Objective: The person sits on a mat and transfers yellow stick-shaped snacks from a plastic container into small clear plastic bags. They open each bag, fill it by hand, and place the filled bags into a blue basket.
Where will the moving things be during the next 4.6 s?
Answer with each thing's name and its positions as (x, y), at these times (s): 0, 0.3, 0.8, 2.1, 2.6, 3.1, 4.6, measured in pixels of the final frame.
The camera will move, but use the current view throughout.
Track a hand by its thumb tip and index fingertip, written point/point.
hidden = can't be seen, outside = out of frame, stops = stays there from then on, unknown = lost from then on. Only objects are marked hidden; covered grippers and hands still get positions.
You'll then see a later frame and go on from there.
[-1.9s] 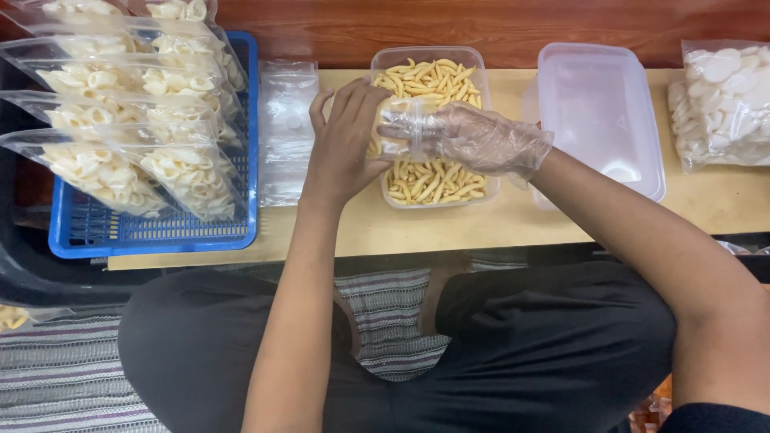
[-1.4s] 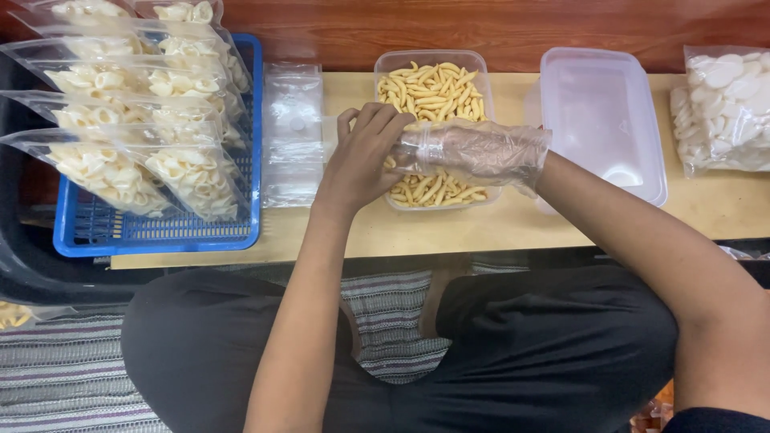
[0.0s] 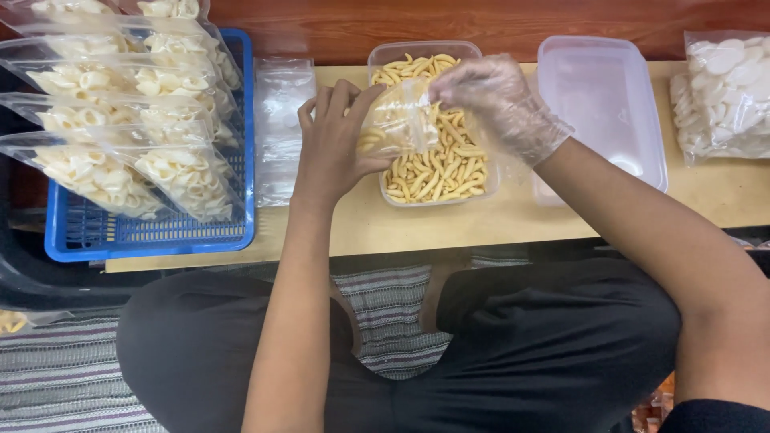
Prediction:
yellow snack stick: hidden hidden hidden hidden (438, 96) (420, 104) hidden
right hand: (437, 95)/(438, 93) (436, 141)/(431, 107) (445, 145)/(442, 128) (452, 96)/(451, 95) (443, 89)/(447, 88) (429, 103)/(429, 98) (421, 118)/(424, 108)

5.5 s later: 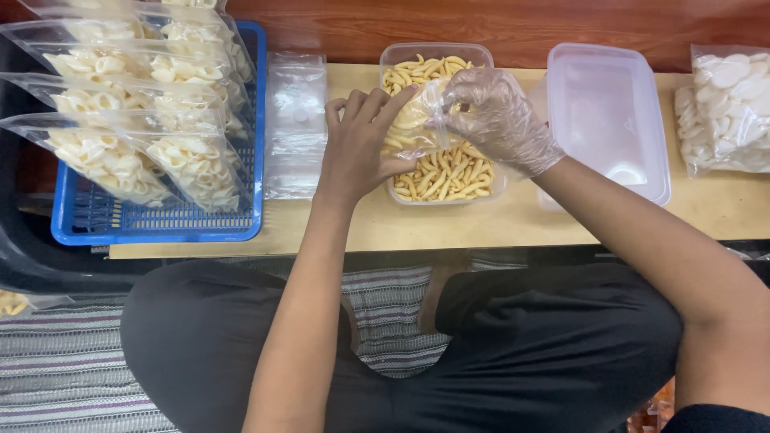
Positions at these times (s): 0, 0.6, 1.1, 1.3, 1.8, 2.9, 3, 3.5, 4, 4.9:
left hand: (417, 164)/(412, 92) (414, 161)/(417, 93) (417, 163)/(420, 95) (417, 167)/(420, 94) (418, 162)/(407, 82) (406, 163)/(395, 98) (407, 164)/(395, 88) (410, 151)/(396, 92) (409, 152)/(394, 91) (410, 154)/(396, 85)
right hand: (422, 118)/(440, 112) (414, 143)/(411, 133) (431, 145)/(426, 149) (431, 141)/(421, 142) (451, 118)/(445, 106) (468, 162)/(469, 157) (469, 162)/(465, 156) (463, 96)/(455, 94) (460, 94)/(464, 73) (457, 89)/(464, 72)

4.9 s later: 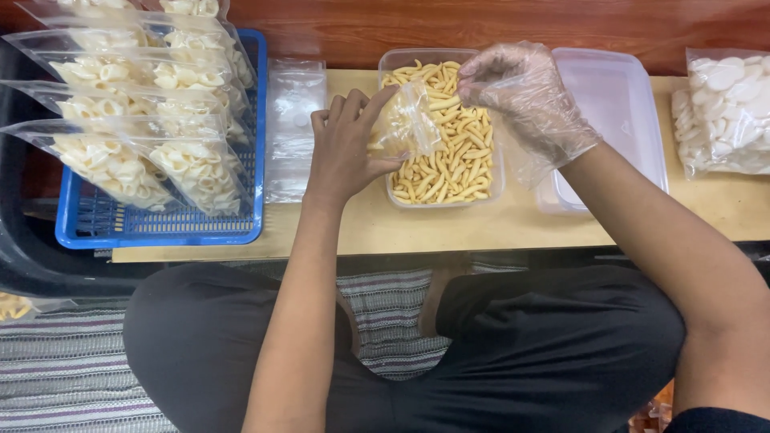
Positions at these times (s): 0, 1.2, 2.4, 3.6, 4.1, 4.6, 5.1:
small clear zip bag: (404, 123) (405, 126) (407, 142) (403, 141) (402, 126) (407, 127) (409, 126)
yellow snack stick: (446, 102) (423, 119) (397, 160) (387, 157) hidden hidden hidden
left hand: (409, 158)/(394, 91) (413, 165)/(396, 92) (415, 167)/(408, 106) (411, 172)/(400, 103) (411, 167)/(394, 92) (415, 168)/(400, 93) (413, 165)/(402, 90)
right hand: (454, 95)/(460, 78) (433, 118)/(431, 111) (407, 159)/(402, 124) (420, 135)/(399, 122) (470, 102)/(452, 93) (445, 114)/(437, 109) (433, 112)/(430, 110)

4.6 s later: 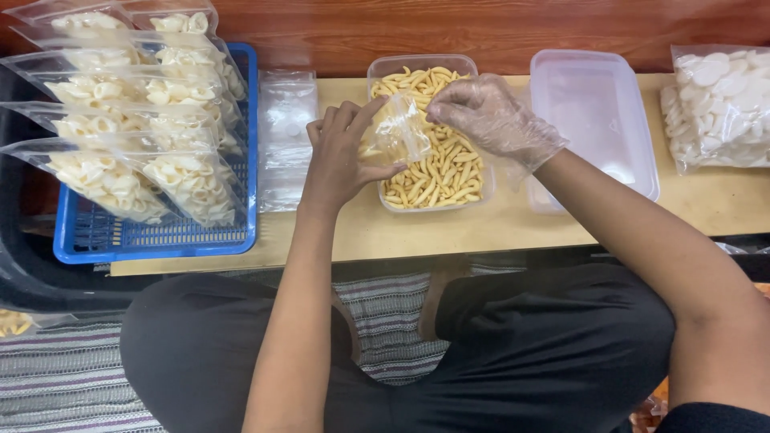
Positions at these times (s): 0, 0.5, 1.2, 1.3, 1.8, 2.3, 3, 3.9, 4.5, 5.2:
small clear zip bag: (393, 132) (395, 131) (396, 138) (396, 137) (389, 134) (388, 135) (384, 137) (397, 145) (391, 145) (404, 151)
left hand: (403, 172)/(385, 99) (402, 169)/(386, 96) (412, 172)/(405, 95) (412, 172)/(405, 100) (403, 167)/(388, 97) (400, 168)/(383, 93) (401, 171)/(386, 100) (419, 179)/(408, 111) (412, 169)/(401, 109) (426, 177)/(431, 115)
right hand: (429, 119)/(422, 113) (418, 117)/(415, 115) (417, 139)/(413, 122) (414, 135)/(414, 119) (462, 129)/(438, 119) (449, 143)/(448, 128) (444, 186)/(441, 174) (416, 142)/(423, 139) (409, 146)/(408, 142) (419, 132)/(403, 110)

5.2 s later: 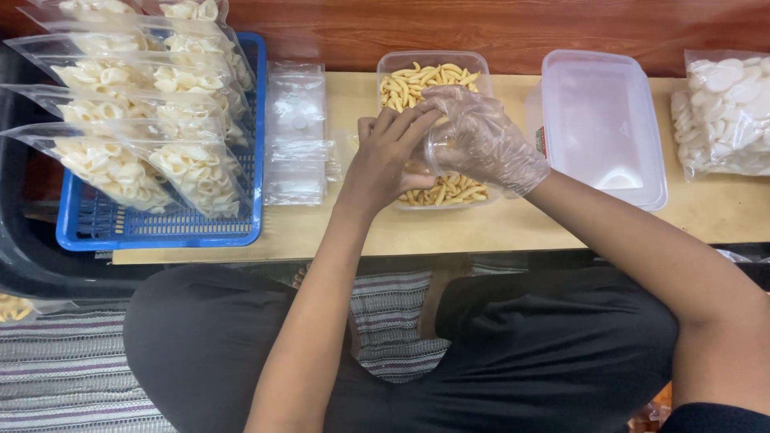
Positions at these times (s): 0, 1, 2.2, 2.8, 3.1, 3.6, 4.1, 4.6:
small clear zip bag: (415, 149) (411, 150) (400, 133) (398, 132) (399, 132) (401, 134) (402, 135) (407, 140)
yellow snack stick: hidden hidden hidden hidden hidden (437, 107) (419, 122) hidden
left hand: (436, 176)/(444, 113) (426, 170)/(433, 109) (408, 162)/(405, 97) (407, 161)/(404, 95) (408, 162)/(403, 95) (413, 163)/(402, 101) (426, 165)/(401, 99) (431, 168)/(415, 104)
right hand: (432, 130)/(417, 107) (435, 162)/(423, 159) (437, 176)/(450, 155) (431, 180)/(443, 165) (445, 168)/(443, 158) (445, 109)/(448, 102) (421, 120)/(431, 116) (413, 129)/(422, 123)

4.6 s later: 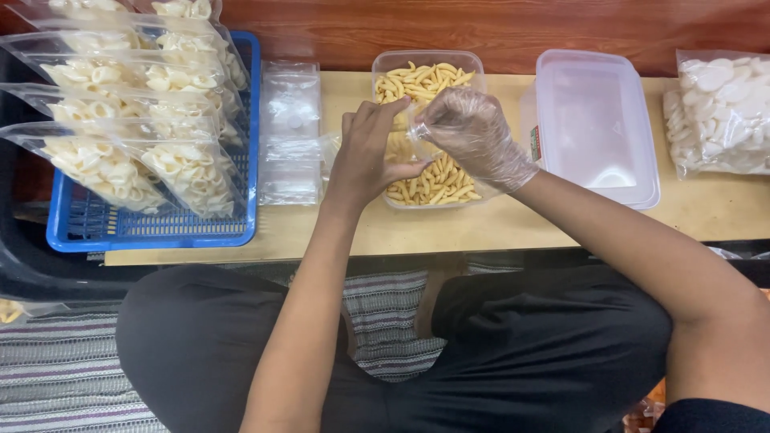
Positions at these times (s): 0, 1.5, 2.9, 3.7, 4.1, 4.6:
left hand: (425, 167)/(409, 103) (428, 175)/(420, 111) (431, 174)/(422, 112) (406, 163)/(394, 98) (410, 166)/(395, 100) (417, 165)/(400, 103)
right hand: (407, 128)/(416, 122) (430, 154)/(423, 153) (439, 151)/(432, 146) (444, 147)/(440, 119) (431, 163)/(429, 148) (439, 124)/(432, 111)

